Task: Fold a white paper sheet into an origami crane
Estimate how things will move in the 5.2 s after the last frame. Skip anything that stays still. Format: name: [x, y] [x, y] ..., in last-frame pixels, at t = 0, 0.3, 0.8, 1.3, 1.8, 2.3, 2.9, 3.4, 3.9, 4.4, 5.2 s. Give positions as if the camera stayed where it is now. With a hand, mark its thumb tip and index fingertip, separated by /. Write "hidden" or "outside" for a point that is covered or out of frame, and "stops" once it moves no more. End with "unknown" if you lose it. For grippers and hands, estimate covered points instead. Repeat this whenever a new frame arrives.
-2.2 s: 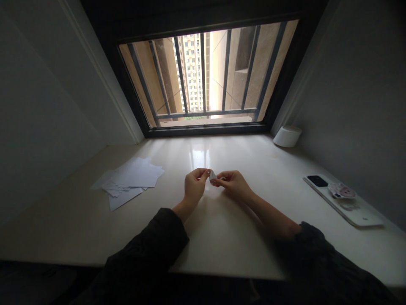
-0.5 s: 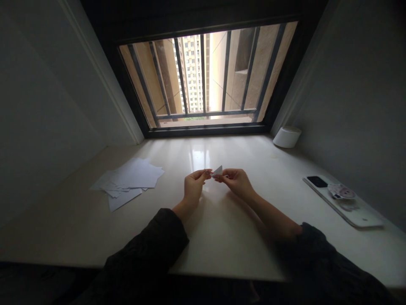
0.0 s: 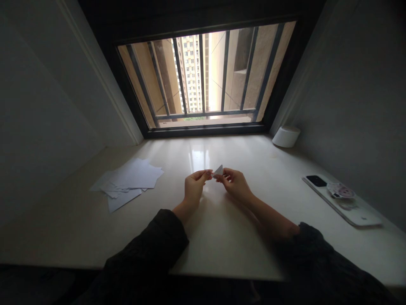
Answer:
left hand: [211, 172]/[212, 171] [209, 171]/[210, 170] [210, 171]/[211, 171] [205, 168]/[207, 168] [214, 174]/[215, 177] [211, 174]/[211, 173] [211, 171]/[210, 177] [214, 173]/[214, 183] [215, 173]/[216, 183] [215, 173]/[215, 183] [212, 169]/[214, 180]
right hand: [215, 176]/[215, 178] [214, 178]/[213, 178] [214, 178]/[214, 180] [217, 171]/[214, 173] [222, 169]/[220, 171] [219, 170]/[221, 176] [218, 171]/[218, 178] [218, 173]/[220, 178] [219, 173]/[218, 183] [218, 172]/[219, 182] [223, 168]/[222, 178]

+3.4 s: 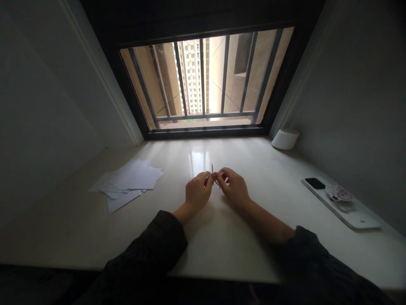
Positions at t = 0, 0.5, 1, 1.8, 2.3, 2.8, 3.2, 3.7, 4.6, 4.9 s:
left hand: [213, 175]/[213, 185] [215, 176]/[215, 185] [214, 175]/[214, 185] [211, 171]/[213, 182] [209, 169]/[212, 180] [207, 169]/[211, 179] [211, 172]/[213, 184] [214, 171]/[213, 180] [208, 169]/[212, 179] [203, 167]/[209, 172]
right hand: [217, 175]/[219, 180] [218, 175]/[218, 185] [217, 174]/[218, 184] [222, 170]/[221, 180] [224, 169]/[222, 180] [224, 169]/[221, 179] [220, 170]/[220, 180] [220, 171]/[220, 180] [222, 173]/[217, 164] [223, 172]/[217, 167]

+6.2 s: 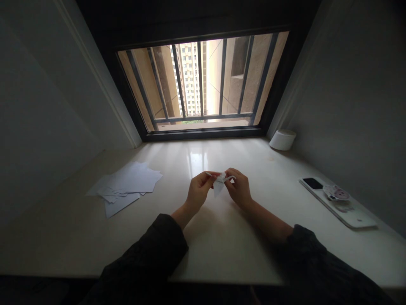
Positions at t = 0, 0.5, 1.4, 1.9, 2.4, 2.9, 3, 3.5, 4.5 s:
white origami crane: [219, 181] [214, 176] [211, 176] [212, 174] [212, 177] [211, 178] [209, 177] [206, 175] [255, 170]
left hand: [216, 176]/[220, 176] [210, 173]/[213, 170] [208, 173]/[210, 170] [213, 178]/[211, 169] [211, 179]/[211, 173] [209, 178]/[210, 171] [208, 177]/[208, 171] [207, 176]/[205, 170] [210, 184]/[211, 173]
right hand: [225, 177]/[225, 183] [219, 176]/[217, 185] [210, 179]/[211, 188] [212, 177]/[212, 185] [209, 183]/[213, 190] [208, 187]/[209, 187] [209, 187]/[209, 186] [218, 175]/[216, 173] [263, 166]/[264, 167]

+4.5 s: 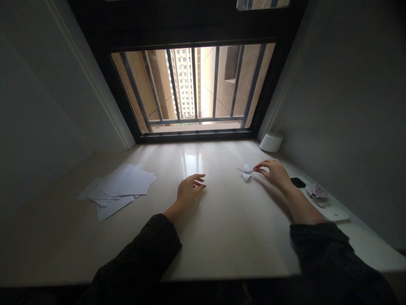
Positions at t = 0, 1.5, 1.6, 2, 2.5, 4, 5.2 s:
white square paper sheet: [132, 180] [124, 180] [125, 181] [136, 171] [190, 177] [205, 179] [204, 177]
left hand: [205, 186]/[205, 176] [146, 192]/[132, 182] [146, 193]/[133, 185] [150, 174]/[141, 172] [198, 172]/[199, 173] [210, 188]/[206, 177] [206, 184]/[198, 171]
right hand: [253, 168]/[254, 169] [193, 190]/[187, 187] [194, 190]/[189, 186] [197, 189]/[193, 185] [198, 187]/[203, 176] [211, 175]/[211, 166] [211, 176]/[210, 166]

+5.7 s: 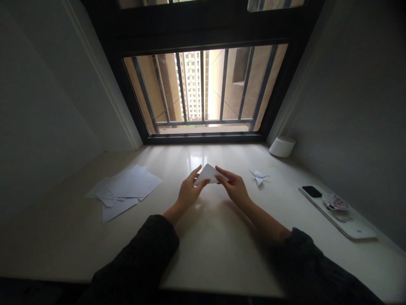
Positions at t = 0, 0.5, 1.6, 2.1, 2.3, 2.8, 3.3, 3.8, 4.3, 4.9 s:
left hand: [209, 180]/[203, 167] [206, 177]/[206, 172] [204, 177]/[203, 169] [204, 177]/[203, 169] [205, 178]/[205, 170] [214, 186]/[213, 179] [212, 183]/[210, 182] [207, 177]/[207, 181] [205, 177]/[206, 179] [204, 176]/[205, 177]

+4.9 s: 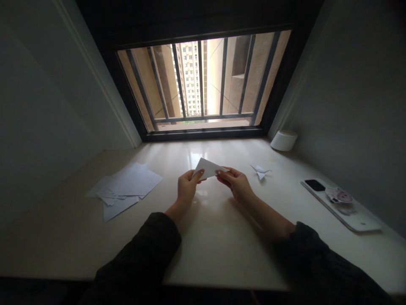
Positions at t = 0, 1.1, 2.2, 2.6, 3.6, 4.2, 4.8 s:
left hand: [203, 170]/[205, 172] [204, 172]/[204, 174] [203, 171]/[202, 172] [213, 175]/[213, 175] [191, 163]/[192, 167] [185, 165]/[187, 173] [172, 160]/[177, 165]
right hand: [219, 172]/[218, 168] [219, 172]/[219, 170] [215, 175]/[214, 178] [214, 171]/[213, 176] [212, 173]/[212, 179] [209, 176]/[210, 182] [212, 174]/[212, 180]

